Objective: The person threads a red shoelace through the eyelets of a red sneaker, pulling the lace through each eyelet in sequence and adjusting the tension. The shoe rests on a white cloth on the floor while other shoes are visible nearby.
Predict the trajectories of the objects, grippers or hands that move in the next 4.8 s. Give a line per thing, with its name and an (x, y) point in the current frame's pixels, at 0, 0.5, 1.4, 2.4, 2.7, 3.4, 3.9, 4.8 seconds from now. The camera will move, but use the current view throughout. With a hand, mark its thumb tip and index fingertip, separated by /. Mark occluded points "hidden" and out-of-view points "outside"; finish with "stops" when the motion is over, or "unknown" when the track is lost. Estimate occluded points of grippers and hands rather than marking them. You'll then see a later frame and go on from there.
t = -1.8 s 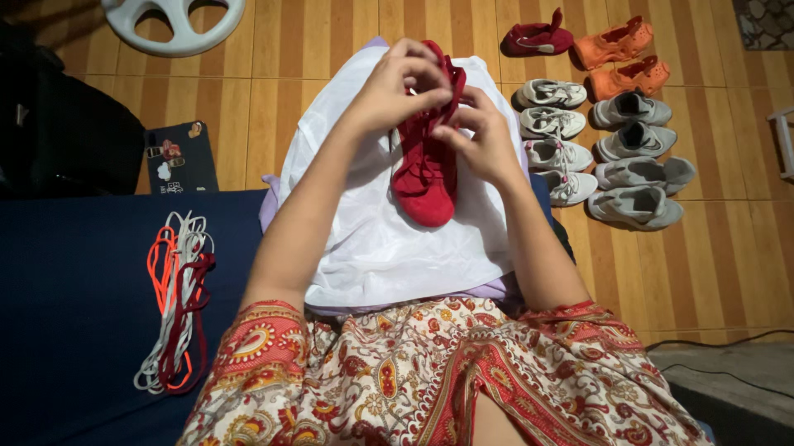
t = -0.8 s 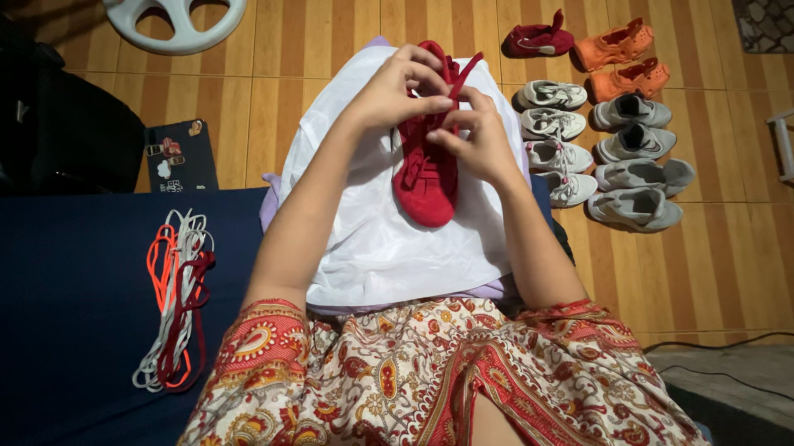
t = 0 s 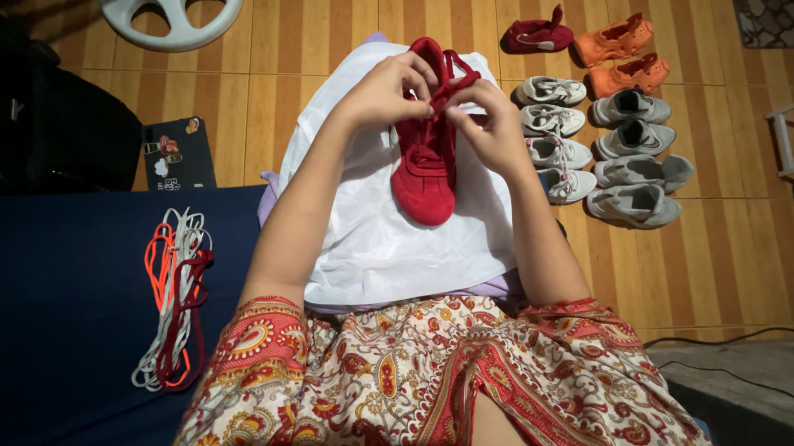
red shoelace: (448, 90) (443, 86) (429, 80) (460, 117) (467, 114) (478, 117) (477, 117) (481, 130)
left hand: (425, 113)/(420, 109) (428, 100)/(419, 99) (417, 90)/(412, 89) (432, 145)/(426, 132) (435, 164)/(425, 157) (455, 172)/(444, 164) (467, 165)/(457, 155) (455, 225)/(444, 213)
right hand: (451, 113)/(453, 108) (436, 159)/(437, 147) (438, 142)/(427, 129) (471, 138)/(476, 133) (470, 140)/(481, 130) (473, 144)/(488, 122) (480, 139)/(495, 118) (481, 137)/(496, 122)

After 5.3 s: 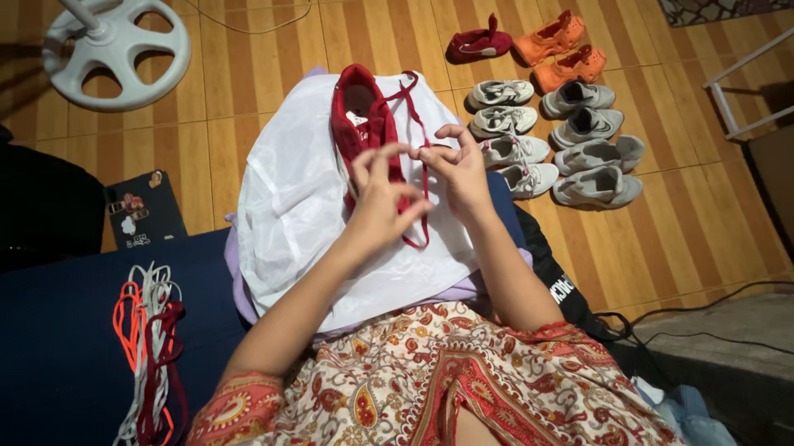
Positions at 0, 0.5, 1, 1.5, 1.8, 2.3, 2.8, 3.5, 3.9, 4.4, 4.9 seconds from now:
red shoelace: (426, 151) (420, 154) (433, 161) (428, 166) (436, 161) (434, 171) (416, 189) (422, 206) (419, 207) (419, 210) (402, 185)
left hand: (430, 211)/(420, 206) (424, 187)/(407, 180) (429, 253)/(417, 240) (430, 182)/(422, 176) (428, 219)/(416, 212) (411, 155)/(396, 140) (406, 150)/(396, 146) (385, 169)/(383, 166) (388, 174)/(390, 165) (385, 173)/(382, 166) (372, 159)/(369, 157)
right hand: (426, 151)/(440, 134) (419, 154)/(435, 137) (429, 140)/(450, 114) (422, 143)/(445, 96) (435, 131)/(457, 82) (419, 146)/(452, 62) (404, 161)/(402, 150) (410, 169)/(413, 171) (404, 167)/(409, 171) (403, 163)/(406, 155) (395, 152)/(387, 141)

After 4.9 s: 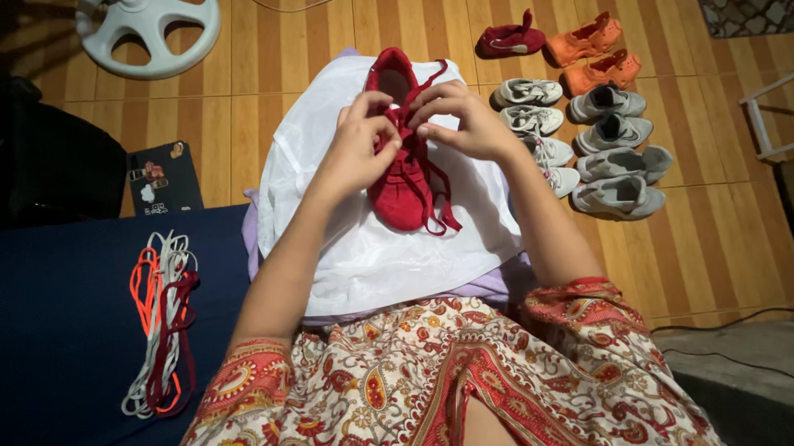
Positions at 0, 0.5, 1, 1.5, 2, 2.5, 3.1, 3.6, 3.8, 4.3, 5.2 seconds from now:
red shoelace: (424, 173) (418, 180) (417, 168) (417, 159) (415, 151) (415, 150) (405, 136) (398, 120) (386, 111) (395, 103) (375, 85)
left hand: (396, 145)/(393, 143) (398, 126)/(387, 114) (408, 141)/(396, 140) (403, 134)/(385, 119) (403, 134)/(398, 129) (412, 148)/(401, 144) (396, 121)/(386, 105) (405, 124)/(393, 125) (385, 95)/(381, 96) (415, 148)/(398, 137) (383, 91)/(382, 91)
right hand: (420, 140)/(412, 127) (407, 141)/(406, 127) (409, 117)/(408, 113) (409, 138)/(409, 126) (412, 122)/(410, 114) (413, 106)/(409, 98) (407, 136)/(409, 125) (409, 116)/(406, 104) (413, 148)/(411, 132) (409, 113)/(410, 101) (409, 144)/(410, 132)

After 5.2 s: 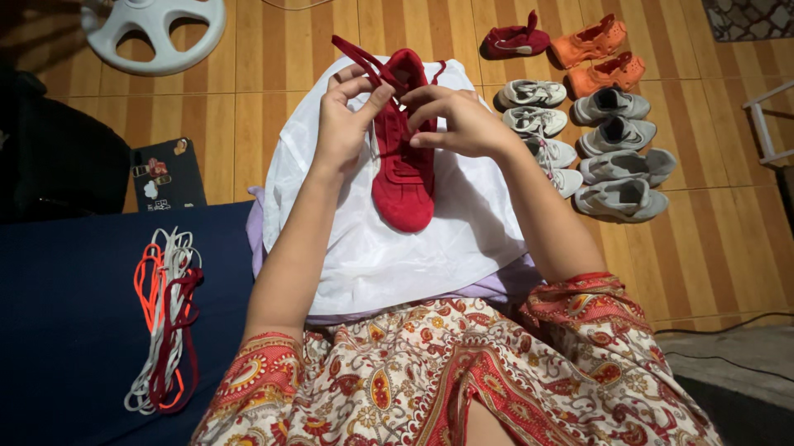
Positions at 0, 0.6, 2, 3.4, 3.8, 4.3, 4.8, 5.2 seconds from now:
red shoelace: (382, 84) (396, 98) (410, 119) (402, 108) (416, 113) (413, 112) stops
left hand: (390, 91)/(389, 91) (414, 166)/(411, 153) (411, 140)/(404, 140) (423, 171)/(417, 166) (416, 157)/(412, 145) (416, 163)/(412, 154) (411, 153)/(403, 151) (409, 149)/(403, 143)
right hand: (415, 145)/(416, 132) (418, 119)/(426, 113) (434, 149)/(426, 136) (433, 172)/(433, 164) (432, 160)/(438, 159) (431, 167)/(429, 166) (430, 160)/(431, 160) (432, 165)/(434, 155)

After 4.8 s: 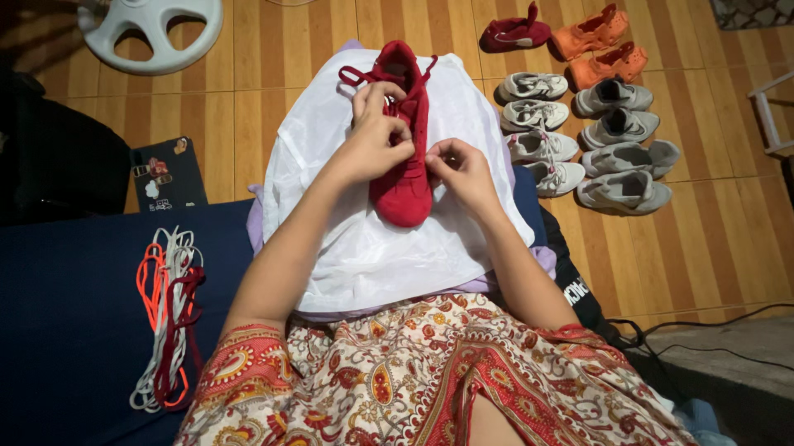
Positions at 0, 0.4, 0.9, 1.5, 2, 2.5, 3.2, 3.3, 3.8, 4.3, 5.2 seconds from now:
red shoelace: (408, 111) (408, 113) (406, 119) (410, 127) (409, 113) (409, 118) (407, 125) (403, 129) (404, 131) (408, 123) (411, 126)
left hand: (409, 151)/(401, 149) (408, 147)/(401, 141) (399, 143)/(396, 133) (404, 166)/(400, 161) (412, 151)/(408, 137) (407, 149)/(403, 138) (399, 134)/(399, 117) (390, 125)/(390, 105) (400, 138)/(405, 120) (398, 154)/(399, 142) (408, 160)/(404, 152)
right hand: (429, 158)/(429, 158) (431, 163)/(432, 152) (424, 155)/(420, 149) (434, 165)/(432, 155) (436, 143)/(418, 116) (430, 140)/(428, 125) (427, 160)/(423, 145) (427, 171)/(423, 155) (423, 168)/(421, 157) (443, 141)/(429, 129) (444, 173)/(430, 157)

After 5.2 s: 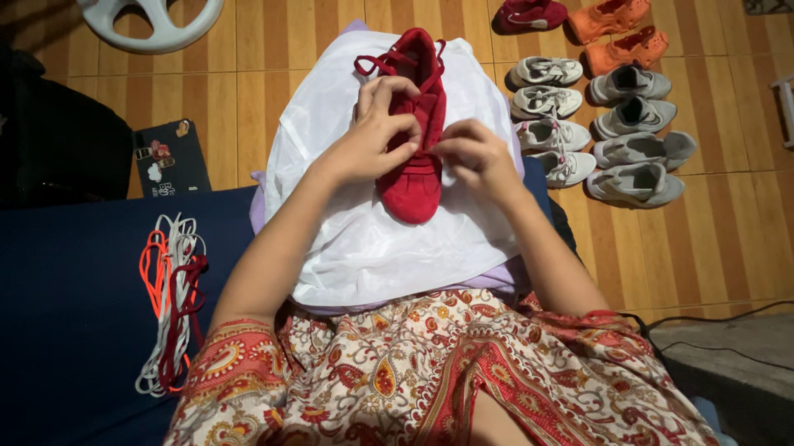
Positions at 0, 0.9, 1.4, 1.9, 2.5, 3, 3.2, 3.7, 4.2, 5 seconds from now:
red shoelace: (419, 114) (398, 109) (403, 115) (405, 111) (404, 106) (406, 108) (402, 107) (386, 94) (372, 91) (377, 79)
left hand: (416, 150)/(412, 141) (390, 119)/(392, 101) (394, 113)/(394, 97) (397, 110)/(394, 91) (430, 156)/(422, 140) (419, 136)/(408, 134) (409, 113)/(405, 115) (394, 105)/(394, 107) (367, 87)/(377, 87) (380, 82)/(382, 83)
right hand: (452, 163)/(438, 147) (412, 152)/(418, 142) (412, 142)/(416, 133) (418, 151)/(424, 142) (428, 140)/(429, 132) (434, 130)/(430, 118) (431, 134)/(427, 121) (417, 143)/(421, 130) (406, 133)/(408, 120) (387, 111)/(394, 99)

